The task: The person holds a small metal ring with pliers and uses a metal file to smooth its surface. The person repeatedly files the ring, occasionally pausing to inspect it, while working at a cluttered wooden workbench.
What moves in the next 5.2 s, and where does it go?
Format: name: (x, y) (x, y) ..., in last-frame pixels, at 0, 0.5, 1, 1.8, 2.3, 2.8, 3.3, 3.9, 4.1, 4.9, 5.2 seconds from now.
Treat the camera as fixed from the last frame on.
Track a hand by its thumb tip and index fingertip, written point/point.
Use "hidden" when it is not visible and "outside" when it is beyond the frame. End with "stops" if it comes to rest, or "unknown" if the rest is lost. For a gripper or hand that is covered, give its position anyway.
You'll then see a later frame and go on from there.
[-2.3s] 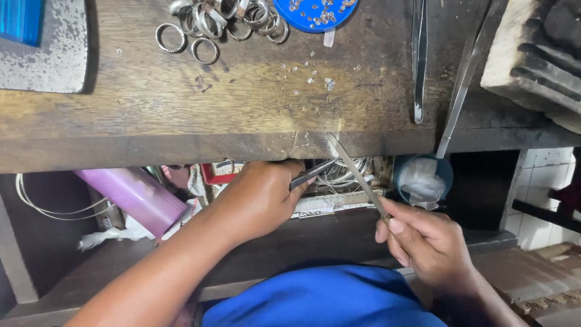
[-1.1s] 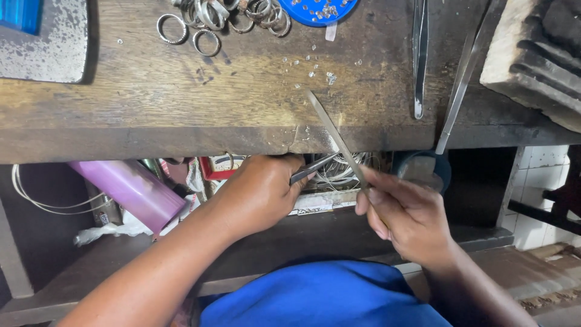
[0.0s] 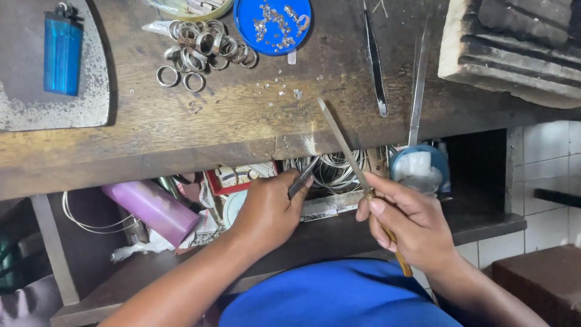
metal file with wooden handle: (363, 183) (337, 152) (339, 145) (355, 163) (351, 188) (338, 175) (329, 140) (324, 151) (327, 149) (343, 140) (361, 193)
dark needle-nose pliers: (300, 181) (311, 213) (311, 217) (296, 180) (295, 179) (296, 180) (300, 201) (300, 213) (299, 211) (292, 182) (292, 179)
tiny metal ring: (319, 157) (340, 197) (340, 201) (315, 155) (315, 157) (316, 157) (331, 186) (334, 202) (334, 200) (316, 161) (315, 158)
left hand: (308, 182)/(299, 201) (331, 216)/(310, 226) (334, 224)/(314, 232) (308, 182)/(298, 200) (308, 180)/(300, 197) (305, 179)/(300, 193) (314, 208)/(303, 218) (316, 223)/(294, 227) (317, 221)/(296, 226) (302, 186)/(288, 205) (302, 181)/(289, 199)
right hand: (375, 208)/(369, 172) (347, 206)/(356, 159) (348, 199)/(358, 155) (367, 193)/(362, 155) (370, 208)/(355, 182) (360, 201)/(345, 176) (345, 195)/(349, 150) (333, 204)/(346, 163) (333, 204)/(346, 163) (355, 184)/(356, 145) (380, 212)/(363, 185)

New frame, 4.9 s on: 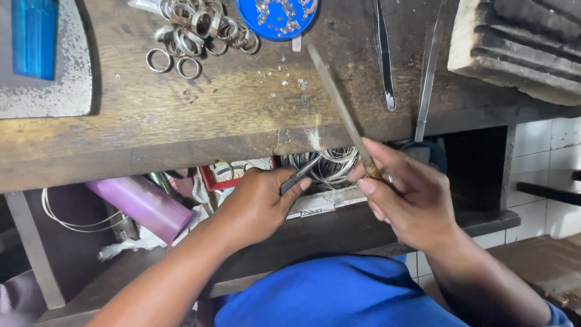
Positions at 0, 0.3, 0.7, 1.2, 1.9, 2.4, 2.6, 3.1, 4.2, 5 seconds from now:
metal file with wooden handle: (353, 134) (369, 191) (343, 174) (342, 171) (367, 184) (366, 189) (330, 153) (319, 148) (326, 147) (330, 147)
dark needle-nose pliers: (296, 178) (295, 175) (296, 174) (296, 175) (297, 175) (297, 176) (293, 174) (300, 205) stops
tiny metal ring: (321, 156) (320, 152) (321, 152) (321, 153) (322, 154) (324, 155) (319, 153) (337, 195) stops
left hand: (307, 183)/(291, 202) (306, 177)/(292, 196) (305, 176)/(293, 194) (302, 177)/(298, 184) (300, 178)/(293, 187) (299, 180)/(295, 187) (300, 177)/(285, 191) (315, 213)/(295, 220) (317, 217)/(296, 220) (317, 218)/(296, 221)
right hand: (365, 182)/(368, 140) (388, 210)/(371, 182) (362, 196)/(346, 169) (364, 196)/(349, 169) (389, 204)/(372, 179) (386, 207)/(370, 182) (362, 174)/(345, 153) (343, 202)/(344, 154) (337, 201)/(352, 157) (341, 197)/(355, 157)

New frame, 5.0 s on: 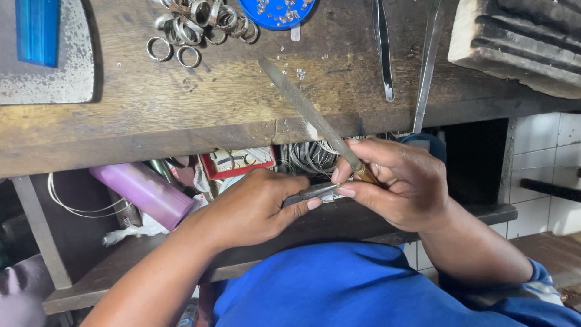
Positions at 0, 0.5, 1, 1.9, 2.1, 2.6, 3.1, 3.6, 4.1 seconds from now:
metal file with wooden handle: (330, 135) (330, 134) (371, 178) (346, 170) (354, 182) (364, 186) (355, 181) (342, 115) (326, 138)
dark needle-nose pliers: (302, 195) (303, 195) (295, 165) (297, 164) (297, 164) (298, 165) (298, 165) (296, 181) (302, 196)
tiny metal ring: (340, 184) (339, 183) (317, 144) (321, 141) (320, 142) (320, 143) (322, 142) (328, 166) (338, 188)
left hand: (317, 205)/(296, 209) (317, 202)/(293, 206) (306, 167)/(290, 186) (307, 165)/(293, 184) (308, 166)/(299, 183) (307, 167)/(297, 183) (306, 167)/(298, 182) (312, 187)/(312, 185) (317, 206)/(299, 211)
right hand: (340, 185)/(354, 145) (341, 183)/(354, 142) (387, 194)/(372, 166) (360, 189)/(347, 161) (371, 206)/(360, 177) (381, 208)/(367, 180) (373, 206)/(360, 176) (350, 173)/(356, 125) (336, 187)/(348, 148)

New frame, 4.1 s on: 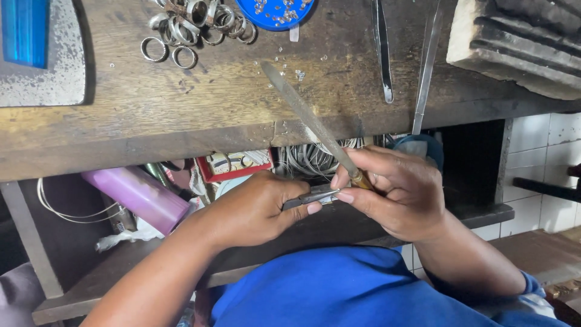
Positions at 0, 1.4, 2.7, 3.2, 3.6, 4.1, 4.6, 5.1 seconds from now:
metal file with wooden handle: (327, 141) (366, 190) (335, 157) (342, 169) (328, 132) (324, 138) (329, 137) (354, 123)
dark needle-nose pliers: (301, 200) (293, 168) (293, 167) (293, 167) (296, 191) (298, 197) (298, 195) (294, 183)
tiny metal ring: (339, 191) (318, 145) (318, 144) (319, 145) (331, 179) (334, 187) (334, 185) (346, 168)
left hand: (317, 210)/(299, 214) (303, 169)/(290, 184) (302, 168)/(290, 184) (301, 171)/(292, 183) (308, 199)/(296, 202) (313, 207)/(293, 211) (312, 205)/(292, 209) (318, 190)/(300, 199)
right hand: (337, 191)/(349, 151) (383, 208)/(367, 181) (355, 179)/(341, 153) (361, 190)/(345, 164) (339, 185)/(342, 140) (332, 185)/(343, 152) (333, 182)/(347, 146) (352, 168)/(351, 116)

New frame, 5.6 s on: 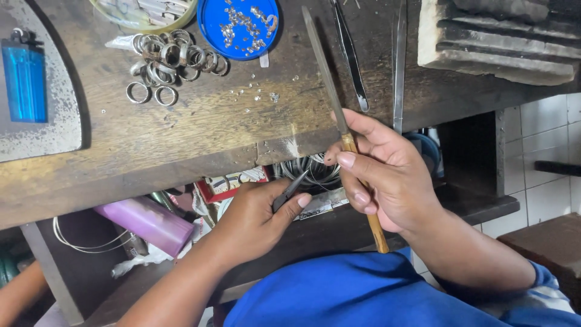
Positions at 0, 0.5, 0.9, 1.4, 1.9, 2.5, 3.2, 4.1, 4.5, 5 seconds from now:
dark needle-nose pliers: (286, 194) (297, 196) (299, 194) (297, 192) (297, 192) (298, 191) (297, 190) (296, 210) stops
tiny metal ring: (335, 159) (326, 167) (320, 171) (320, 170) (321, 169) (320, 168) (319, 169) (330, 193) (329, 191) (327, 188)
left hand: (306, 197)/(289, 212) (307, 200)/(290, 204) (305, 200)/(288, 201) (304, 198)/(287, 201) (305, 197)/(287, 200) (303, 198)/(286, 199) (299, 199)/(288, 193) (309, 219)/(290, 224) (309, 218)/(290, 222) (308, 214)/(290, 216)
right hand: (344, 157)/(335, 114) (333, 163)/(337, 114) (327, 169)/(332, 117) (325, 169)/(334, 116) (325, 168)/(336, 116) (325, 167)/(336, 115) (323, 167)/(338, 116) (328, 199)/(337, 151) (326, 199)/(336, 150) (325, 195)/(334, 145)

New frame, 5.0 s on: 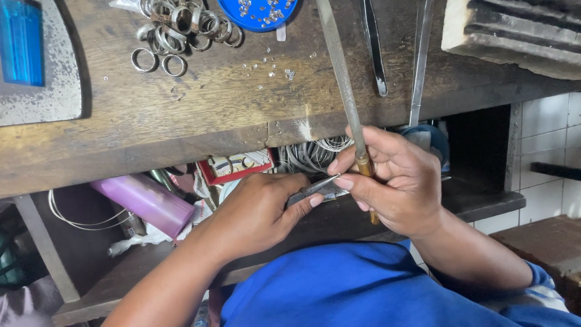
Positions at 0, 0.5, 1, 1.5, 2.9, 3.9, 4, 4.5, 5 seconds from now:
metal file with wooden handle: (352, 116) (352, 116) (357, 116) (355, 187) (341, 118) (336, 128) (335, 127) (334, 125) (334, 122)
dark needle-nose pliers: (305, 192) (305, 191) (295, 168) (292, 163) (296, 181) (301, 198) stops
tiny metal ring: (340, 174) (338, 173) (320, 144) (314, 139) (326, 163) (336, 186) stops
left hand: (319, 201)/(299, 202) (318, 198)/(299, 201) (304, 174)/(291, 189) (304, 167)/(288, 186) (308, 192)/(292, 201) (316, 210)/(294, 214) stops
right hand: (339, 181)/(352, 129) (336, 178)/(350, 128) (356, 163)/(368, 111) (372, 207)/(354, 177) (349, 180)/(358, 122) (336, 190)/(351, 141) (335, 189)/(351, 139) (336, 189)/(350, 137) (336, 185)/(352, 134)

